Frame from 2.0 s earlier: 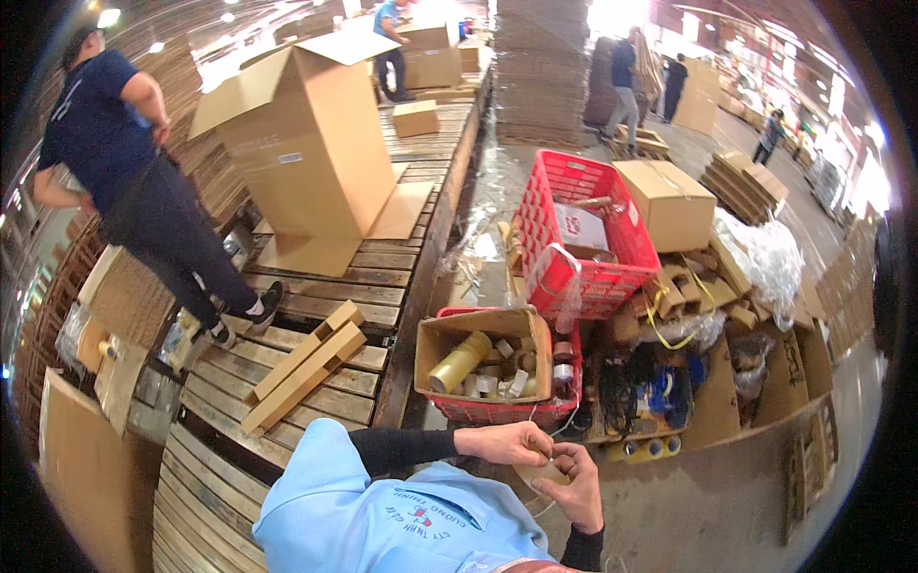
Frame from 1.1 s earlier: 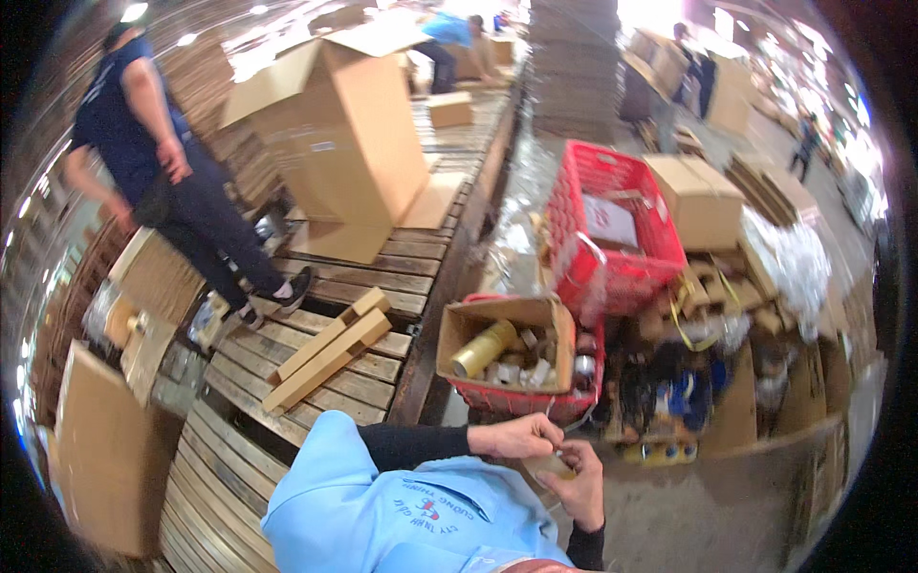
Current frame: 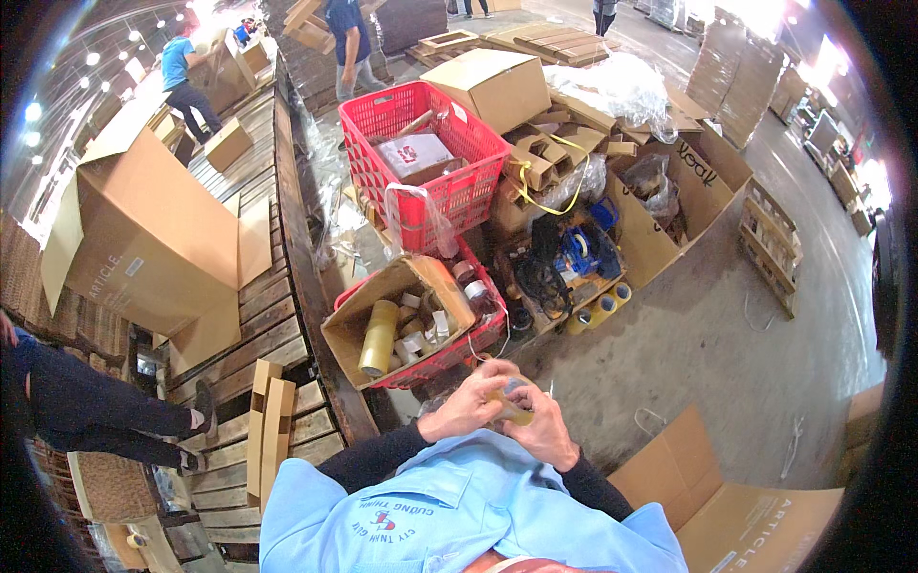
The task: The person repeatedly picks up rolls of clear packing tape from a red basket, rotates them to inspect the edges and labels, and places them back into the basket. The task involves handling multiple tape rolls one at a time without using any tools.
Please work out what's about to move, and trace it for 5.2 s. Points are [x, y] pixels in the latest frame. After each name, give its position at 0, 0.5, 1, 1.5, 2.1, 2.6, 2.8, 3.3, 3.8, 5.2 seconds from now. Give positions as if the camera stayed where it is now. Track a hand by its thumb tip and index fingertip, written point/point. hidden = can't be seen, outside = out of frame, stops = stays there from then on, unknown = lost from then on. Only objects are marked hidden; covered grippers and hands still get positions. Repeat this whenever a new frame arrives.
clear packing tape roll: [515, 403] [521, 383] [525, 375] [523, 366] [514, 354] [516, 337] [507, 339] [475, 356] [492, 360] hidden
left hand: [499, 402]/[508, 395] [500, 388]/[495, 381] [499, 378]/[495, 375] [496, 374]/[494, 367] [484, 353]/[480, 348] [485, 344]/[487, 333] [486, 342]/[483, 338] [418, 293]/[405, 301] [452, 341]/[438, 330] [434, 318]/[430, 308]
right hand: [501, 422]/[513, 396] [501, 408]/[511, 387] [505, 399]/[508, 380] [508, 390]/[509, 371] [499, 378]/[508, 362] [498, 358]/[510, 343] [491, 361]/[502, 344] [475, 382]/[490, 344] [541, 340]/[514, 329] [530, 422]/[534, 425]

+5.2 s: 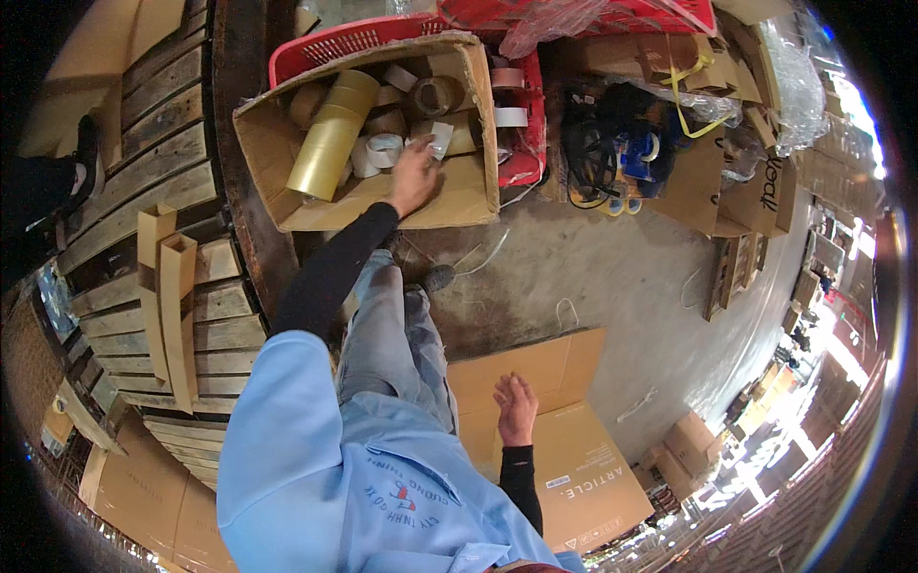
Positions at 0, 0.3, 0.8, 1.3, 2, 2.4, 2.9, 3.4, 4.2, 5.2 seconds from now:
clear packing tape roll: hidden hidden [407, 115] [357, 160] [324, 197] [127, 205] [218, 301] [625, 340] [695, 534] [584, 558]
clear packing tape roll: hidden hidden [412, 131] [279, 181] [265, 247] [134, 256] [184, 293] [483, 296] [720, 526] [694, 503]
crumpled clear plastic wrapper: hidden hidden hidden [457, 234] [462, 307] [785, 285] hidden hidden hidden hidden
left hand: [436, 167]/[436, 146] [472, 149]/[477, 139] [404, 147]/[393, 134] [343, 245]/[325, 195] [308, 279]/[274, 221] [131, 242]/[128, 219] [210, 310]/[199, 292] [483, 400]/[498, 288] outside [759, 397]/[734, 445]
right hand: [514, 380]/[511, 372] [488, 390]/[486, 386] [492, 387]/[490, 380] [542, 301]/[550, 263] [432, 340]/[461, 304] [756, 263]/[815, 240] outside [545, 493]/[738, 211] [698, 557]/[749, 415] outside/[701, 495]

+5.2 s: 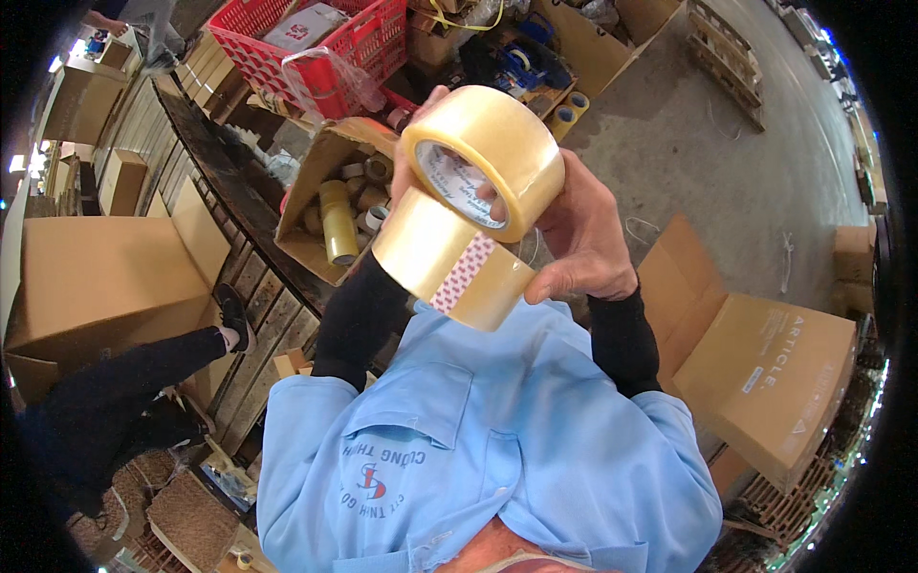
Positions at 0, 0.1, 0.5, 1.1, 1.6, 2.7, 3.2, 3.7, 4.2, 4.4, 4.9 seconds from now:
clear packing tape roll: [452, 264] [456, 262] [478, 240] [459, 183] [440, 144] [367, 152] [356, 156] [365, 183] [373, 206] [362, 197] [352, 184]
clear packing tape roll: [483, 160] [491, 163] [463, 169] [391, 147] [564, 347] [465, 272] [452, 252] [453, 258] [451, 260] [453, 260] [441, 257]
left hand: [403, 107]/[454, 120] [411, 134]/[465, 134] [383, 170]/[452, 159] [357, 144]/[374, 158] [559, 356]/[549, 342] [347, 186]/[311, 194] [340, 190]/[331, 112] [340, 221]/[344, 197] [336, 220]/[348, 206] [335, 226]/[367, 161] [331, 229]/[321, 124]
right hand: [537, 299]/[509, 154] [533, 272]/[515, 146] [548, 192]/[519, 167] [503, 190]/[467, 172] [492, 138]/[458, 126] [402, 197]/[393, 163] [396, 179]/[386, 158] [389, 201]/[376, 180] [393, 199]/[380, 186] [397, 188]/[385, 172] [386, 240]/[383, 152]

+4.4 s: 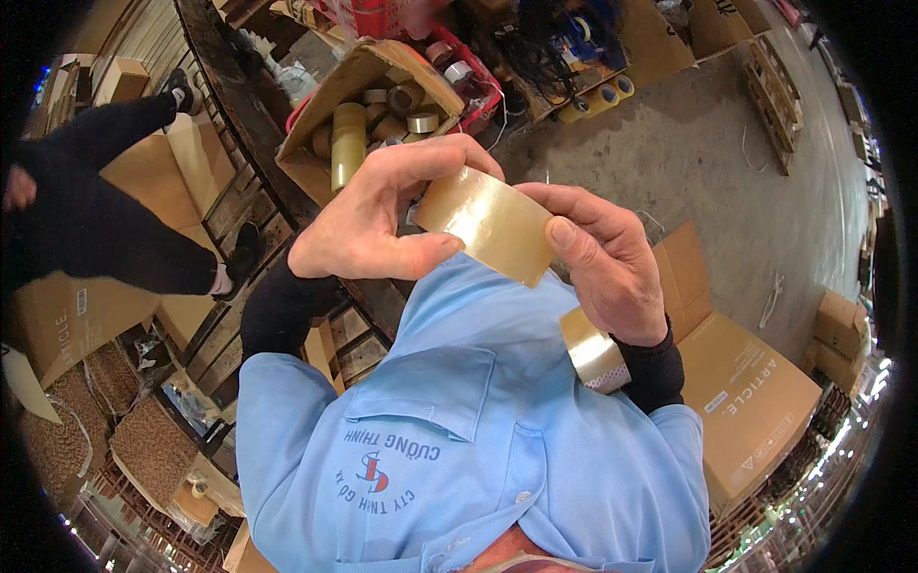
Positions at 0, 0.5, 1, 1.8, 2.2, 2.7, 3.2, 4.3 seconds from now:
clear packing tape roll: [491, 225] [496, 217] [490, 225] [510, 241] [521, 216] [527, 212] [531, 207] [550, 174]
clear packing tape roll: [597, 350] [594, 352] [592, 348] [604, 370] [607, 354] stops
left hand: [444, 254]/[515, 182] [449, 267]/[500, 130] [447, 276]/[498, 130] [478, 249]/[518, 194] [480, 228]/[472, 216] [469, 224]/[475, 221] [501, 208]/[504, 190] [485, 186]/[487, 184]
right hand: [548, 235]/[516, 191] [516, 295]/[532, 172] [523, 300]/[537, 176] [531, 299]/[524, 219] [536, 272]/[524, 200] [539, 272]/[531, 201] [543, 269]/[540, 200] [528, 233]/[512, 191]

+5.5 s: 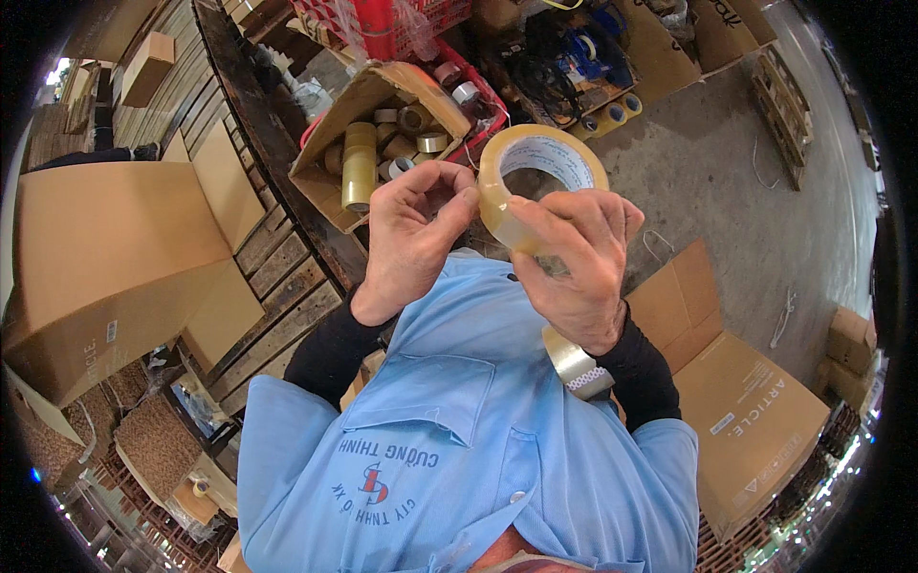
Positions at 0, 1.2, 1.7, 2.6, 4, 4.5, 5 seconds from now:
clear packing tape roll: [542, 191] [548, 156] [514, 140] [398, 121] hidden hidden hidden
clear packing tape roll: [578, 361] [575, 350] [577, 346] [569, 326] [513, 135] [532, 130] [512, 137]
left hand: [477, 197]/[475, 189] [459, 164]/[419, 193] [468, 185]/[430, 219] [409, 124]/[379, 114] [491, 158]/[524, 76] [514, 162]/[531, 74] [492, 102]/[490, 89]
right hand: [531, 247]/[513, 207] [630, 193]/[580, 143] [589, 149]/[534, 135] [570, 133]/[538, 125] [561, 208]/[551, 134] [549, 215]/[556, 169] [550, 181]/[531, 127]

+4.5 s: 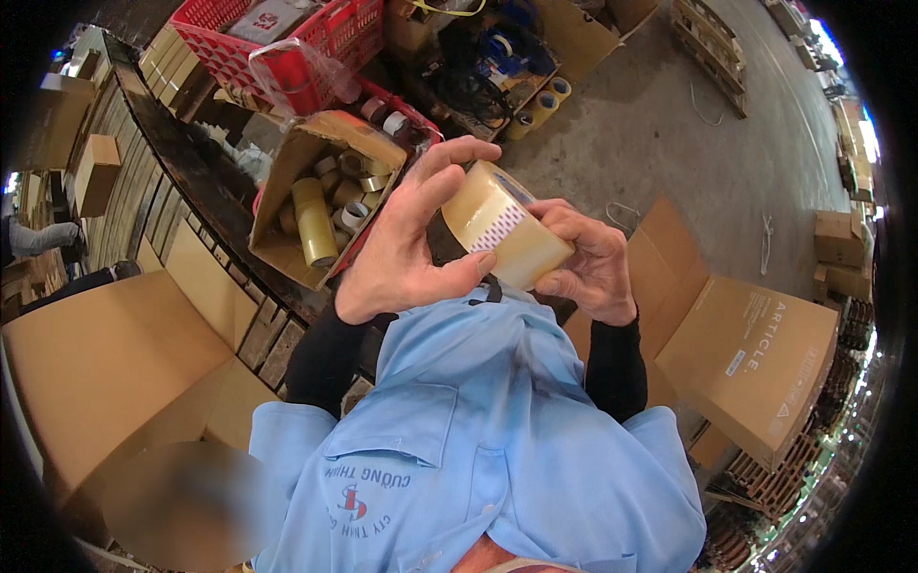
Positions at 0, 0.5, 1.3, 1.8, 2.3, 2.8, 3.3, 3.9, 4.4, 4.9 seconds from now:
clear packing tape roll: [505, 226] [488, 236] [472, 229] [480, 226] [490, 215] [500, 213] [500, 216] [499, 210] [495, 208] [487, 191]
left hand: [499, 269]/[494, 174] [464, 212]/[458, 193] [423, 176]/[433, 216] [430, 174]/[439, 212] [475, 226]/[470, 212] [457, 220]/[455, 220] [452, 220]/[451, 222] [444, 222]/[446, 225] [440, 212]/[444, 215] [435, 205]/[429, 209]
right hand: [534, 296]/[531, 248] [529, 267]/[500, 213] [512, 239]/[484, 210] [498, 244]/[485, 215] [491, 240]/[496, 183] [487, 242]/[499, 198] [487, 246]/[504, 202] [486, 245]/[511, 206] [485, 241]/[512, 207] [474, 239]/[512, 203]

